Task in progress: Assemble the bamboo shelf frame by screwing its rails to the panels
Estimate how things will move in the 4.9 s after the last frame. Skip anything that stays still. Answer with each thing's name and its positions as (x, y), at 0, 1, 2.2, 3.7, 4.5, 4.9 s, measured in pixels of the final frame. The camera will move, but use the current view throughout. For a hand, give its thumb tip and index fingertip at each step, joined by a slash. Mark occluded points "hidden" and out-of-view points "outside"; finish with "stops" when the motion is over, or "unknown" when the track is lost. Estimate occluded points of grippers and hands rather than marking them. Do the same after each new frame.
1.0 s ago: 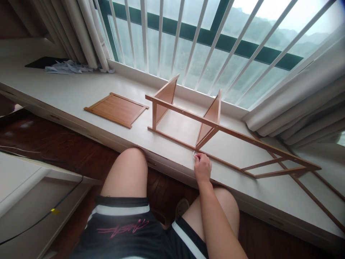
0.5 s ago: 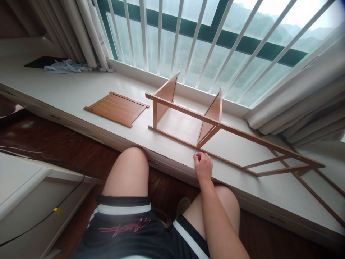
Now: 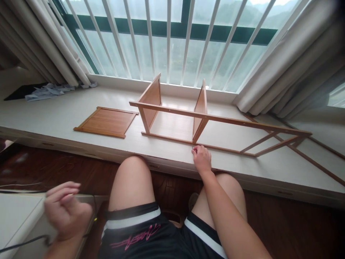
left hand: (70, 187)/(73, 192) (190, 144)/(194, 138) (189, 144)/(193, 140) stops
right hand: (193, 151)/(194, 151) (195, 147)/(196, 138) (194, 151)/(193, 151) (192, 150)/(191, 150) (193, 150)/(190, 151) (194, 150)/(196, 144)

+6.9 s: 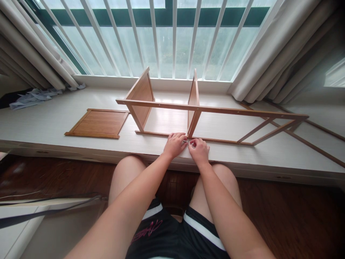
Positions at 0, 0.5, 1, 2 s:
left hand: (187, 143)/(187, 141) (184, 141)/(185, 142) (185, 141)/(185, 142) (161, 160)/(164, 161)

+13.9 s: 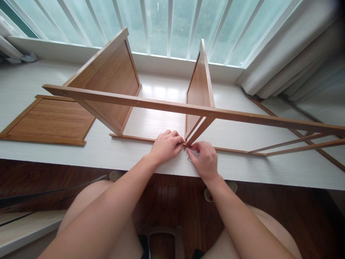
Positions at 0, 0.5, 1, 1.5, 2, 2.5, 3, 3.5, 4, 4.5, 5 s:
left hand: (182, 145)/(183, 144) (183, 150)/(183, 144) (185, 148)/(183, 144) (185, 149)/(184, 144) (184, 147)/(183, 144) (183, 147)/(183, 144) (185, 149)/(184, 144) (185, 147)/(183, 143) (191, 153)/(190, 160) (193, 154)/(187, 158) (191, 154)/(187, 157)
right hand: (190, 149)/(194, 150) (187, 151)/(190, 145) (188, 150)/(190, 146) (189, 148)/(189, 145) (188, 149)/(190, 146) (190, 149)/(191, 143) (190, 160)/(194, 160) (193, 157)/(195, 159) (192, 160)/(193, 162) (190, 161)/(192, 163) (190, 163)/(193, 160)

